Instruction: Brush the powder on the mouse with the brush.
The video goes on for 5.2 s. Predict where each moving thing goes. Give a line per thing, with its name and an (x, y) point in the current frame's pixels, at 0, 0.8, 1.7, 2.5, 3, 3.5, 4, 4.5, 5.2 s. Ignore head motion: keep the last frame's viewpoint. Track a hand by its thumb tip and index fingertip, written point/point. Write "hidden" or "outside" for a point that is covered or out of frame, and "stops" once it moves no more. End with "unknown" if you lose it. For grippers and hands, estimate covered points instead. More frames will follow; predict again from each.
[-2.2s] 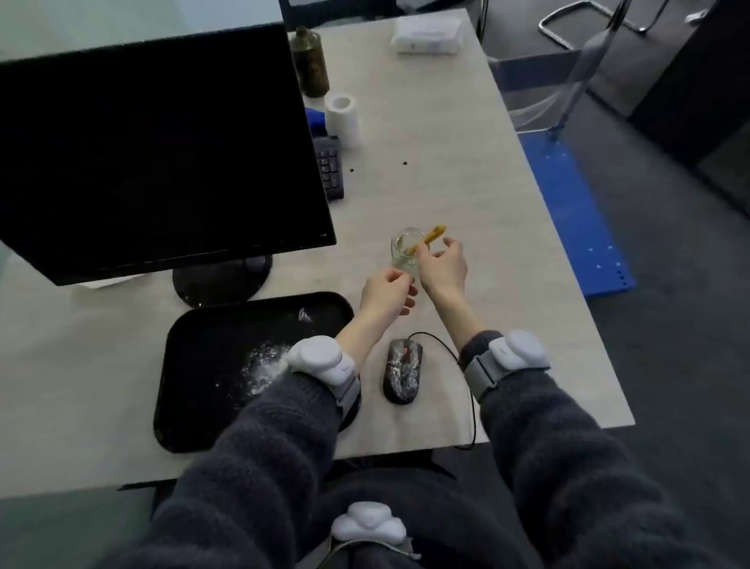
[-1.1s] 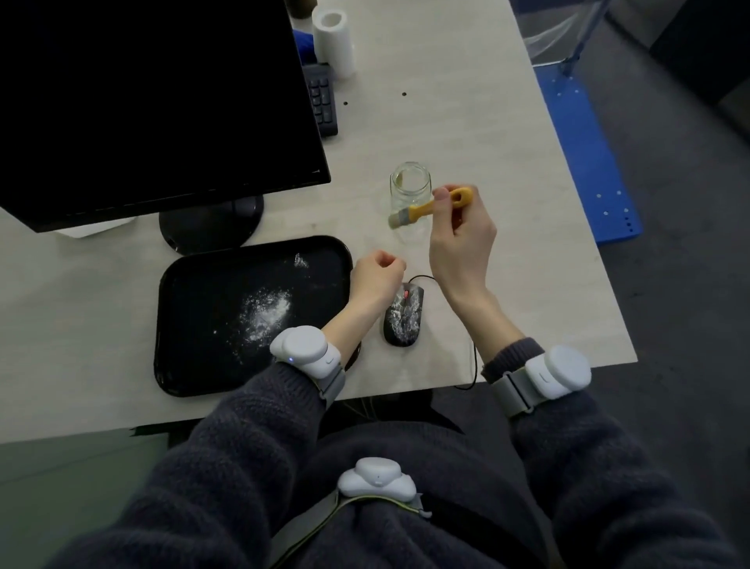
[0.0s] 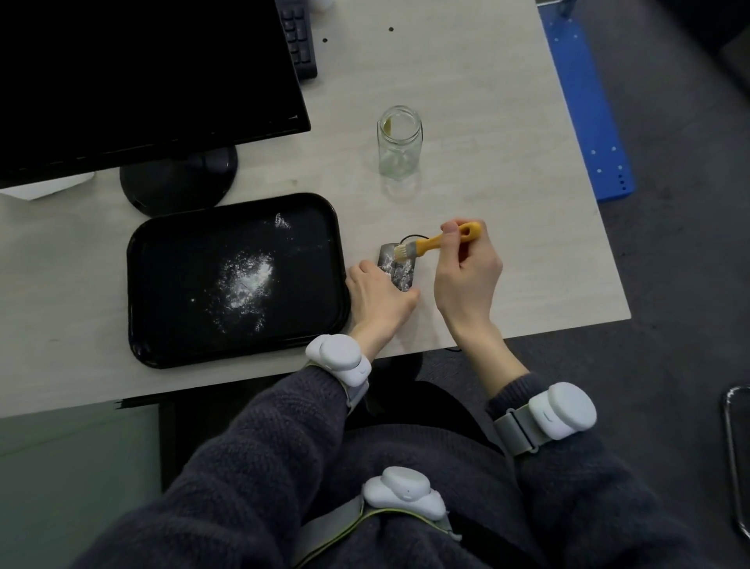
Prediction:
yellow-handled brush: (438, 241) (309, 221) (245, 233) (240, 233) (237, 238) (231, 239) (260, 230) (247, 230) (240, 233)
black wired computer mouse: (395, 272) (282, 266) (224, 279) (236, 279) (239, 280) (238, 282) (230, 285) (234, 286) (236, 291)
left hand: (419, 280)/(373, 270) (303, 276)/(261, 257) (252, 289)/(210, 275) (261, 297)/(219, 275) (254, 303)/(219, 278) (256, 302)/(217, 278) (256, 294)/(216, 285) (257, 304)/(217, 284) (253, 312)/(218, 287)
right hand: (454, 224)/(444, 234) (314, 198)/(317, 209) (247, 208)/(246, 221) (239, 207)/(240, 221) (235, 211)/(236, 224) (227, 212)/(231, 224) (261, 204)/(259, 221) (245, 205)/(248, 218) (234, 209)/(239, 221)

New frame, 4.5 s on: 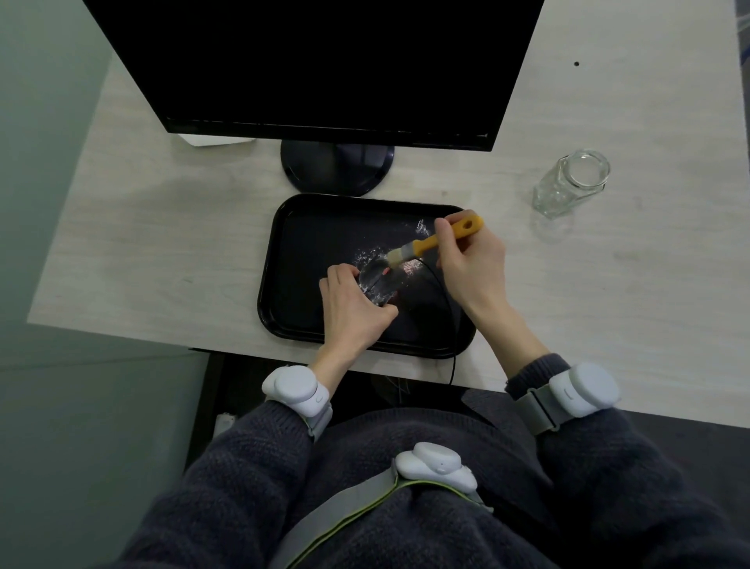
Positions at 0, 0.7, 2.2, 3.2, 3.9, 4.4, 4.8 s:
yellow-handled brush: (432, 241) (425, 241) (422, 250) (431, 250) (407, 257) (419, 244) (412, 244)
left hand: (392, 305)/(360, 275) (387, 311)/(361, 279) (387, 306)/(357, 265) (381, 293)/(344, 258) (382, 293)/(345, 256) (378, 296)/(350, 259) (372, 305)/(352, 264)
right hand: (440, 216)/(438, 229) (429, 217)/(428, 230) (427, 224)/(426, 239) (442, 220)/(440, 235) (412, 226)/(412, 241) (425, 212)/(424, 226) (417, 215)/(416, 230)

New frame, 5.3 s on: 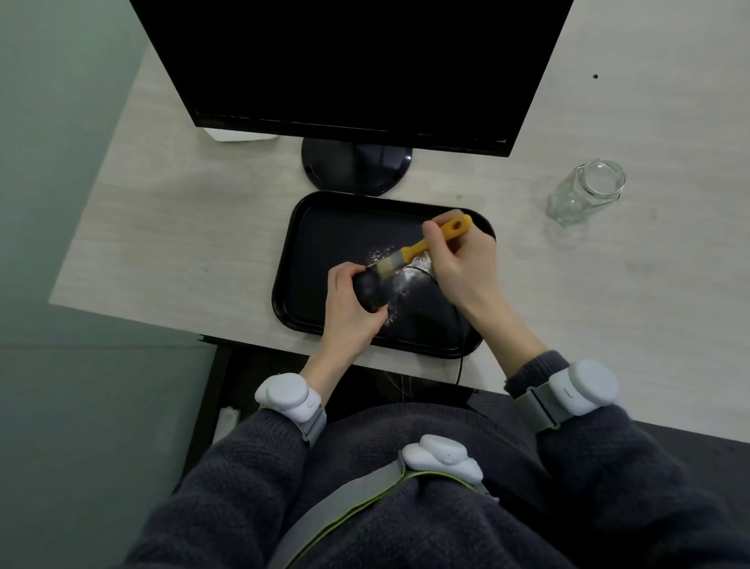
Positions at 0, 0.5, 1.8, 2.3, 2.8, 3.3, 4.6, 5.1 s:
yellow-handled brush: (423, 245) (422, 250) (429, 246) (455, 237) (456, 241) (454, 236) (446, 231) (447, 241)
right hand: (425, 222)/(424, 234) (429, 223)/(428, 238) (421, 234)/(417, 242) (448, 224)/(443, 234) (450, 229)/(445, 240) (448, 223)/(443, 234) (441, 218)/(434, 227) (441, 226)/(437, 239)

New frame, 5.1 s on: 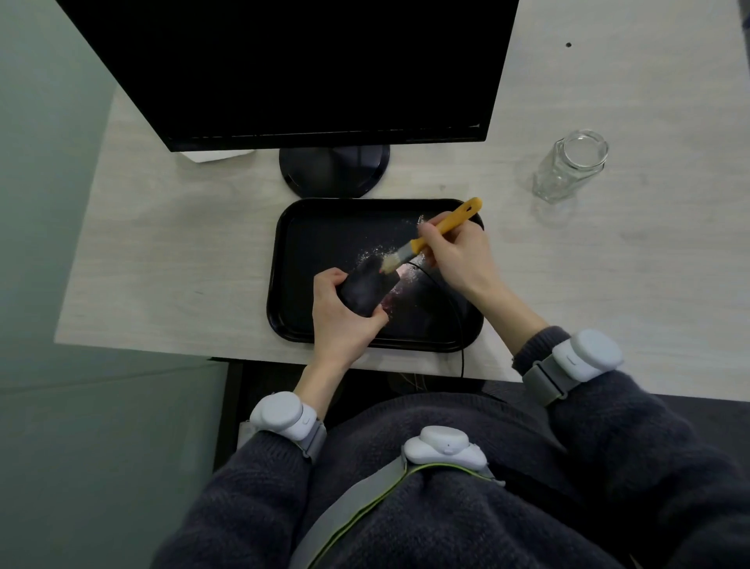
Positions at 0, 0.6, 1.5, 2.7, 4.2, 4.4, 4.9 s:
yellow-handled brush: (430, 236) (409, 237) (396, 253) (425, 235) (395, 256) (427, 237) (431, 234)
black wired computer mouse: (367, 286) (367, 282) (362, 277) (353, 268) (370, 285) (370, 287) (365, 291)
left hand: (383, 309)/(348, 275) (385, 299)/(347, 258) (379, 292)/(344, 258) (348, 264)/(339, 261) (345, 270)/(371, 286) (348, 278)/(372, 293) (344, 285)/(372, 299)
right hand: (422, 222)/(419, 235) (398, 225)/(395, 236) (384, 245)/(383, 256) (416, 225)/(411, 236) (384, 249)/(380, 256) (418, 231)/(414, 238) (423, 226)/(418, 233)

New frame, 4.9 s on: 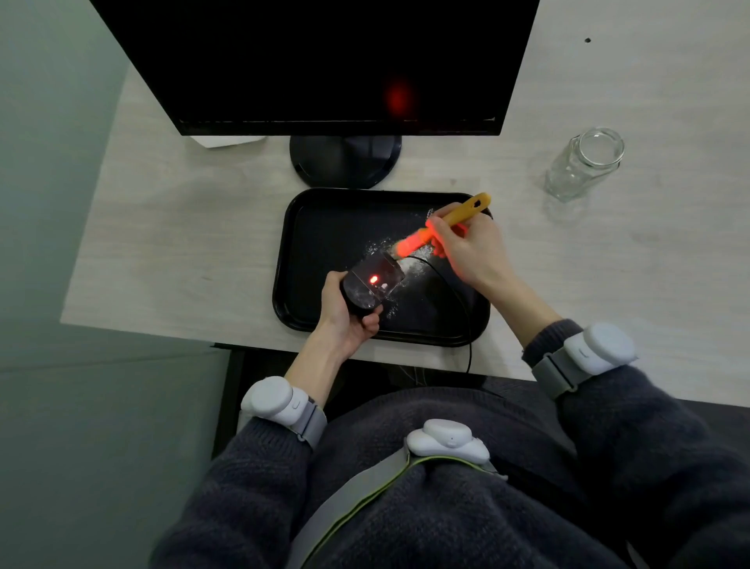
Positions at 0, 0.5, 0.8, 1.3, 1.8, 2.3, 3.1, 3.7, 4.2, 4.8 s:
yellow-handled brush: (441, 226) (431, 236) (415, 237) (399, 252) (421, 243) (410, 252) (405, 243) (427, 223) (436, 230) (430, 223)
right hand: (433, 219)/(428, 225) (421, 228)/(418, 238) (403, 232)/(400, 241) (387, 245)/(384, 255) (408, 235)/(406, 245) (396, 246)/(395, 257) (393, 236)/(392, 246) (419, 217)/(414, 226) (426, 222)/(424, 233) (418, 217)/(415, 226)

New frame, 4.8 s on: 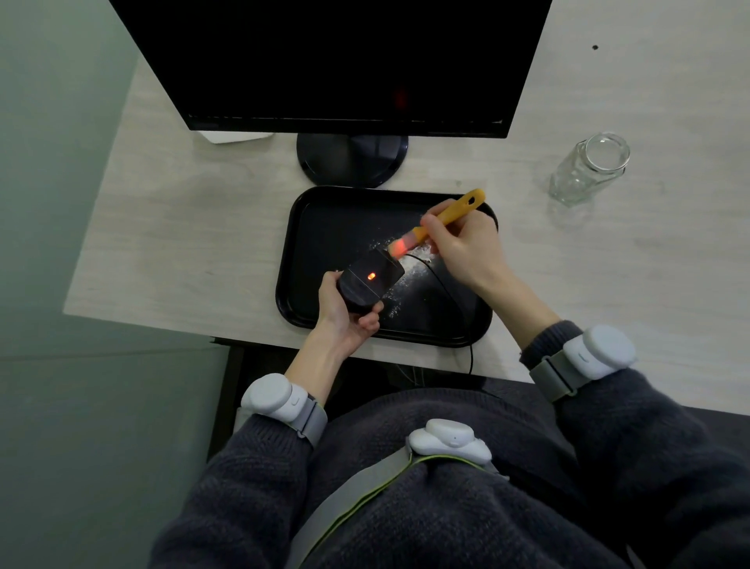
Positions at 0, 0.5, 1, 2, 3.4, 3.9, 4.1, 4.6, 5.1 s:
yellow-handled brush: (437, 223) (413, 241) (434, 223) (405, 249) (405, 246) (406, 241) (422, 235) (402, 252) (404, 255)
left hand: (345, 274)/(375, 291) (351, 271)/(383, 286) (369, 271)/(381, 277) (359, 280)/(376, 285) (369, 259)/(396, 280) (364, 260)/(393, 284) (363, 260)/(394, 283) (357, 262)/(391, 285) (353, 266)/(389, 287)
right hand: (426, 216)/(422, 225) (400, 232)/(398, 242) (422, 213)/(419, 223) (394, 242)/(392, 253) (393, 239)/(390, 250) (395, 235)/(391, 245) (414, 226)/(409, 236) (390, 245)/(388, 257) (389, 249)/(387, 261)

